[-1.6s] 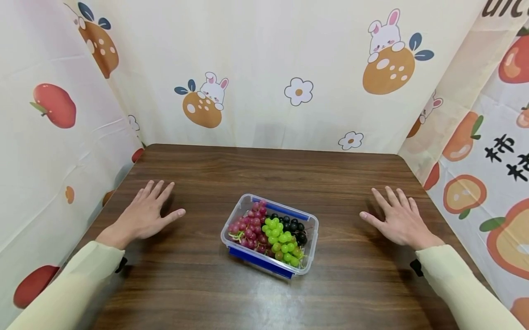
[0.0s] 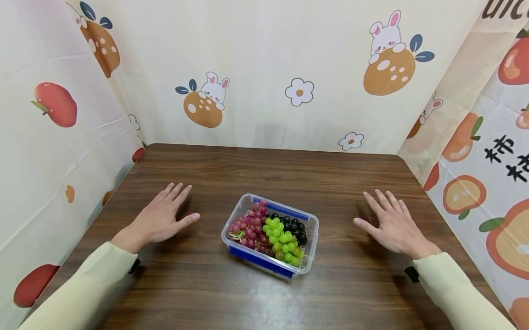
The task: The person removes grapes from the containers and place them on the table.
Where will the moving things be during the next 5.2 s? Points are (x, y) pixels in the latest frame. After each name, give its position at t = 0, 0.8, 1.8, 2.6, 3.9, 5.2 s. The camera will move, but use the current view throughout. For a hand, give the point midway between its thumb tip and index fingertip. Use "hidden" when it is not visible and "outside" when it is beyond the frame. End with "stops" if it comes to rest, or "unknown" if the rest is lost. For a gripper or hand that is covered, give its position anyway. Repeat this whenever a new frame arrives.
right hand: (363, 207) (359, 210) (355, 211) (352, 213) (346, 216) (337, 218)

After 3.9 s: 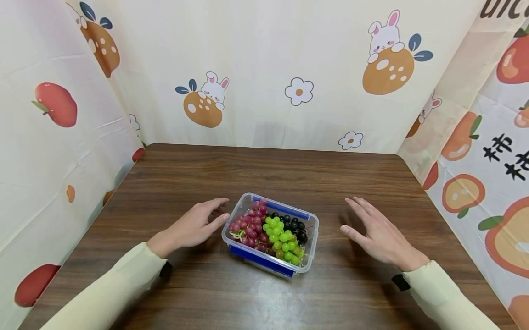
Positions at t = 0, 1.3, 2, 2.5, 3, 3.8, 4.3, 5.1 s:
right hand: (346, 214) (337, 217) (328, 219) (320, 221) (312, 224) (301, 229) (294, 231) (286, 236)

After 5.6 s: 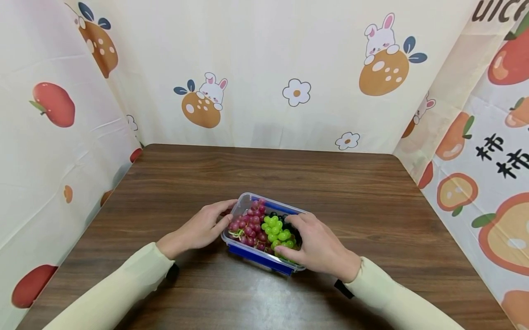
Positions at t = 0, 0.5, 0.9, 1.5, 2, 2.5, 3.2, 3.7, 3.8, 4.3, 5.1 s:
green grape bunch: (280, 238) (280, 238) (280, 238) (280, 238) (279, 238) (280, 238) (283, 234) (288, 226) (291, 222) (296, 213) (312, 197)
right hand: (280, 237) (277, 239) (276, 237) (273, 237) (276, 238) (277, 237) (281, 235) (287, 222) (290, 218) (296, 209) (313, 193)

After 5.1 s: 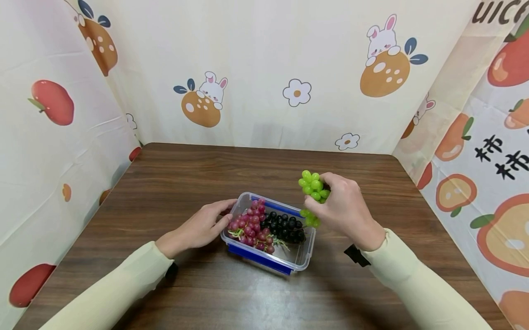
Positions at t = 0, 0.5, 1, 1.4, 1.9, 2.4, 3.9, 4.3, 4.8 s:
green grape bunch: (313, 197) (322, 192) (327, 188) (328, 190) (331, 192) (333, 195) (328, 202) stops
right hand: (314, 193) (323, 187) (329, 185) (331, 187) (333, 189) (332, 191) (323, 200) (321, 202) (318, 203)

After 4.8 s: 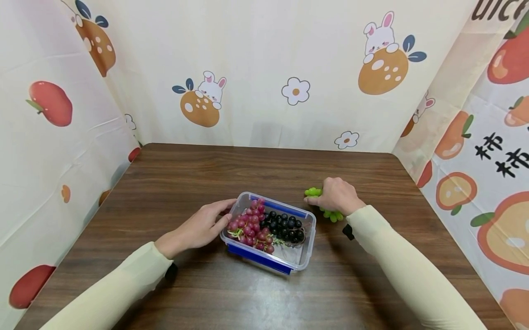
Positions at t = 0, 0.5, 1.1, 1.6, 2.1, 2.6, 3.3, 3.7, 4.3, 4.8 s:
right hand: (317, 202) (315, 196) (312, 189) (301, 189) (292, 195) (280, 203) (267, 212) (261, 217) (255, 221) (254, 221)

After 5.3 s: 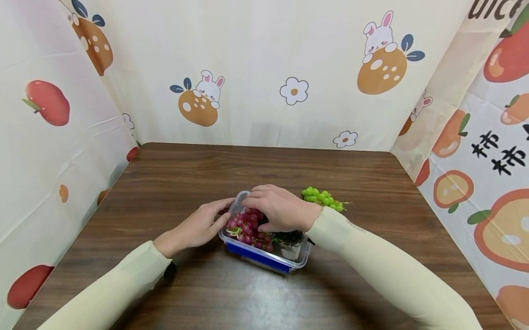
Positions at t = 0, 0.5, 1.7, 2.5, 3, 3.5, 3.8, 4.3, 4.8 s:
purple-red grape bunch: (247, 220) (247, 220) (246, 222) (249, 219) (252, 215) (257, 208) (261, 203) (266, 197) (272, 189)
right hand: (249, 220) (245, 223) (241, 227) (250, 222) (254, 217) (260, 210) (265, 206) (269, 199) (276, 194)

